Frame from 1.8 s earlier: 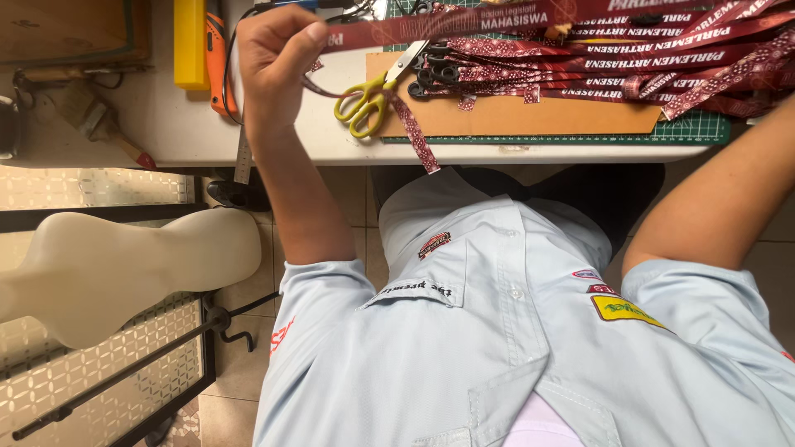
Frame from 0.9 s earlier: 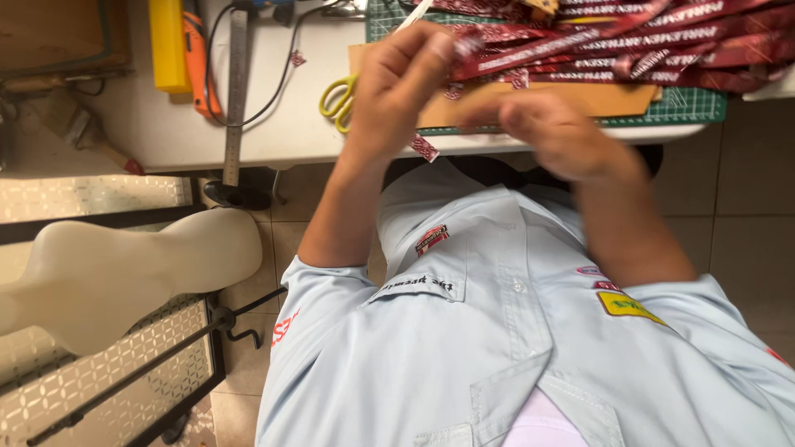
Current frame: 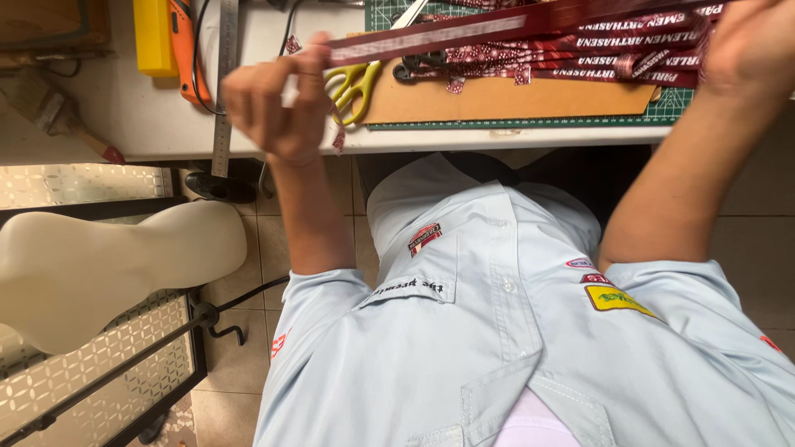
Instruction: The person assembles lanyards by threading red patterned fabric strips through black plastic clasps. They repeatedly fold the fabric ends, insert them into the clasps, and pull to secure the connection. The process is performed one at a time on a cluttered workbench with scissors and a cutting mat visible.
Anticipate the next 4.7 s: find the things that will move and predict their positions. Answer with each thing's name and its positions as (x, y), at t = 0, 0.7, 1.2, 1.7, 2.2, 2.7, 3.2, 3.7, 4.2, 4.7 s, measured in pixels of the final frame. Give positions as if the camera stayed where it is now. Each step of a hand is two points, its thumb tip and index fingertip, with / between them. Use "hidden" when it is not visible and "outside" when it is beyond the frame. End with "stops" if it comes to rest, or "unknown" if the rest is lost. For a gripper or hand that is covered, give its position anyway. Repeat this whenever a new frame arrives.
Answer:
red printed lanyard strap: (522, 21) (539, 41) (487, 42) (508, 50) (506, 37) (494, 41) (508, 40) (513, 24) (530, 15) (512, 27)
left hand: (329, 41)/(321, 46) (340, 32)/(334, 47) (397, 48)/(405, 38) (385, 54)/(374, 47) (418, 40)/(416, 48) (432, 32)/(430, 34) (461, 36)/(456, 43) (341, 4)/(350, 23) (339, 9)/(346, 30) (469, 35)/(488, 14)

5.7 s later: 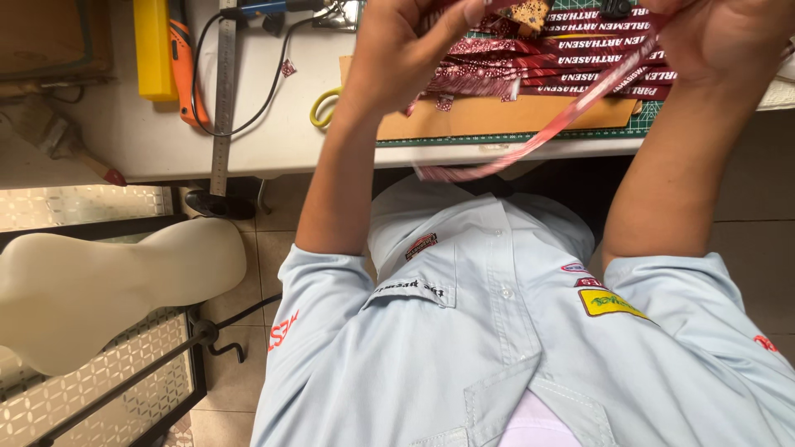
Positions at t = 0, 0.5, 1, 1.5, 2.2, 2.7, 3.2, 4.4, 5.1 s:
red printed lanyard strap: (596, 91) (647, 71) (614, 63) (612, 69) (626, 58) (593, 47) (567, 44) (525, 22) (527, 30)
left hand: (478, 8)/(485, 7) (453, 44)/(461, 30) (567, 112)/(574, 108) (450, 16)/(463, 25) (479, 39)/(486, 39) (552, 105)/(556, 96) (525, 75)/(521, 79) (436, 50)/(435, 50) (387, 58)/(390, 56)
right hand: outside/(693, 1) outside outside outside outside outside unknown

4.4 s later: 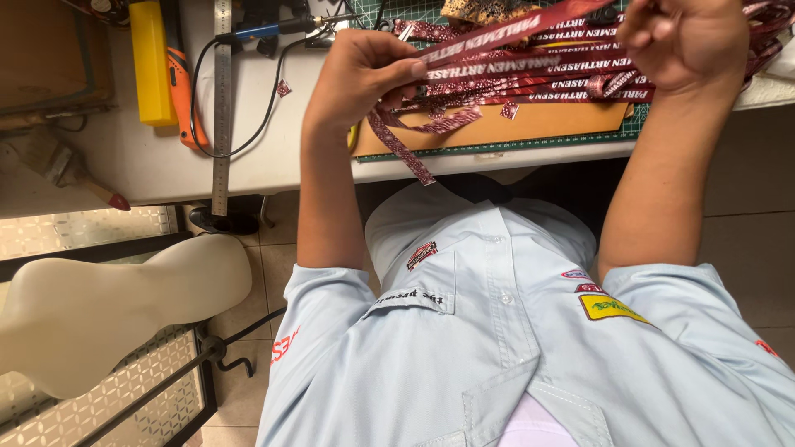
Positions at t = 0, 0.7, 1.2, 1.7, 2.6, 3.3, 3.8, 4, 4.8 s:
red printed lanyard strap: (509, 34) (511, 42) (501, 51) (493, 59) (485, 78) (486, 74) (483, 72) (479, 70) (475, 70)
left hand: (423, 66)/(423, 65) (376, 75)/(379, 73) (351, 83)/(352, 79) (324, 91)/(324, 88) (329, 95)/(328, 92) (322, 98)/(325, 95) (332, 96)/(332, 96) (330, 95)/(330, 92) (326, 101)/(329, 99)
right hand: outside/(686, 8) outside/(655, 6) (647, 14)/(655, 28) (643, 16)/(645, 29) (600, 36)/(617, 47) (616, 36)/(621, 46) (583, 35)/(601, 37) (572, 50)/(584, 46) (575, 47)/(595, 58)

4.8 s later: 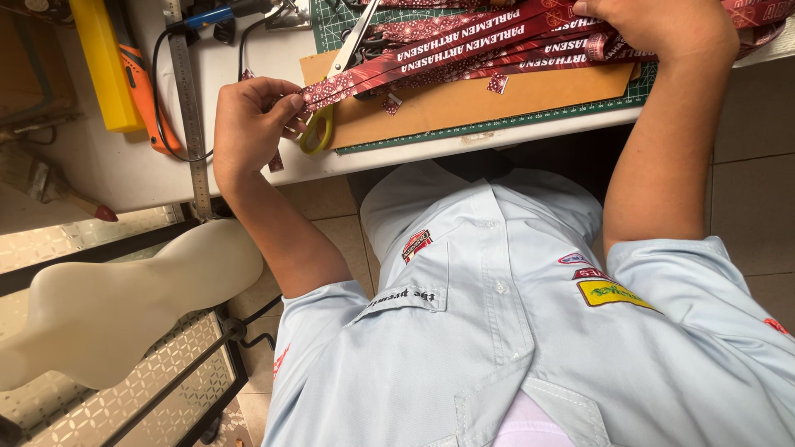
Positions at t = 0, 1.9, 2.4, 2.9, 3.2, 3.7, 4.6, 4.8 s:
red printed lanyard strap: (462, 41) (420, 41) (420, 28) (430, 21) (429, 25) (434, 25) (446, 31) (445, 34)
left hand: (299, 94)/(303, 92) (272, 118)/(273, 115) (272, 109)/(274, 104) (259, 100)/(259, 94) (248, 96)/(247, 90) (254, 93)/(252, 85) stops

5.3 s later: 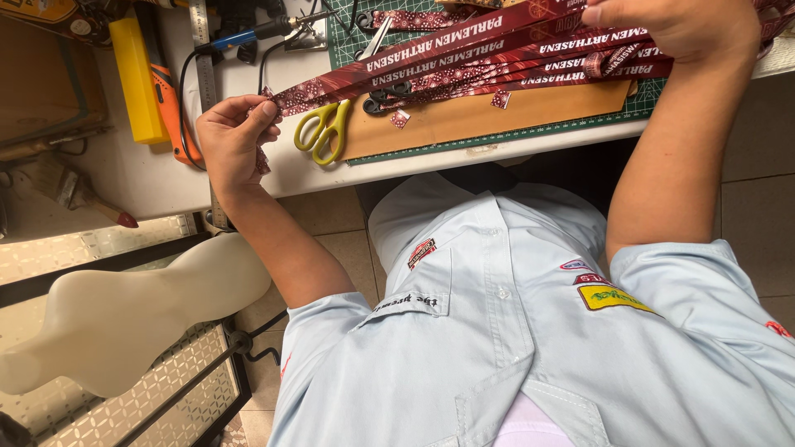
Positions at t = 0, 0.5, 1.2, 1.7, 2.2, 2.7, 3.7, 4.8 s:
red printed lanyard strap: (447, 48) (448, 46) (447, 47) (450, 47) (497, 45) (481, 68) (466, 42) (438, 56)
left hand: (270, 102)/(264, 99) (272, 106)/(269, 103) (275, 108)/(271, 105) (278, 106)/(275, 103) (467, 59)/(467, 55) (441, 83)/(440, 63) (401, 33)/(404, 27) (401, 56)/(403, 42)
right hand: (596, 14)/(603, 13) outside (606, 4)/outside (610, 7)/outside (517, 62)/(503, 28) (507, 69)/(502, 56) (520, 50)/(523, 40) (465, 67)/(461, 61)

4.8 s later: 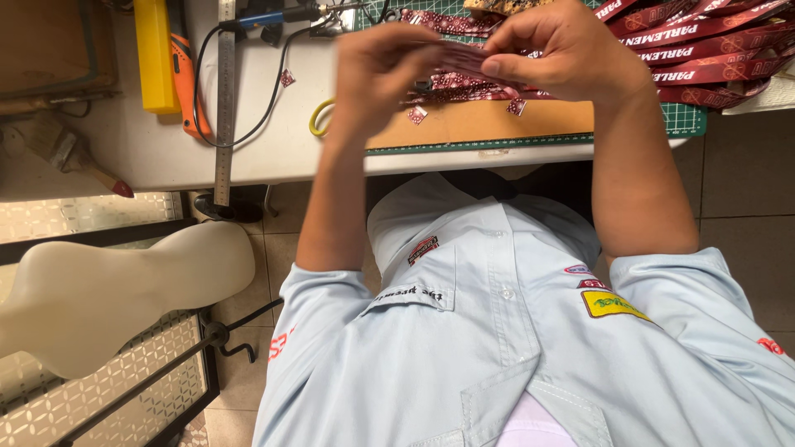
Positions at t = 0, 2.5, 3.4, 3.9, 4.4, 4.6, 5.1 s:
red printed lanyard strap: (466, 57) (493, 29) (460, 49) (470, 68) (451, 54) (453, 54) (458, 61)
left hand: (430, 53)/(434, 39) (439, 62)/(441, 45) (460, 64)/(453, 36) (441, 73)/(430, 37) (357, 56)/(348, 42) (355, 55)/(348, 41) (352, 59)/(341, 46)

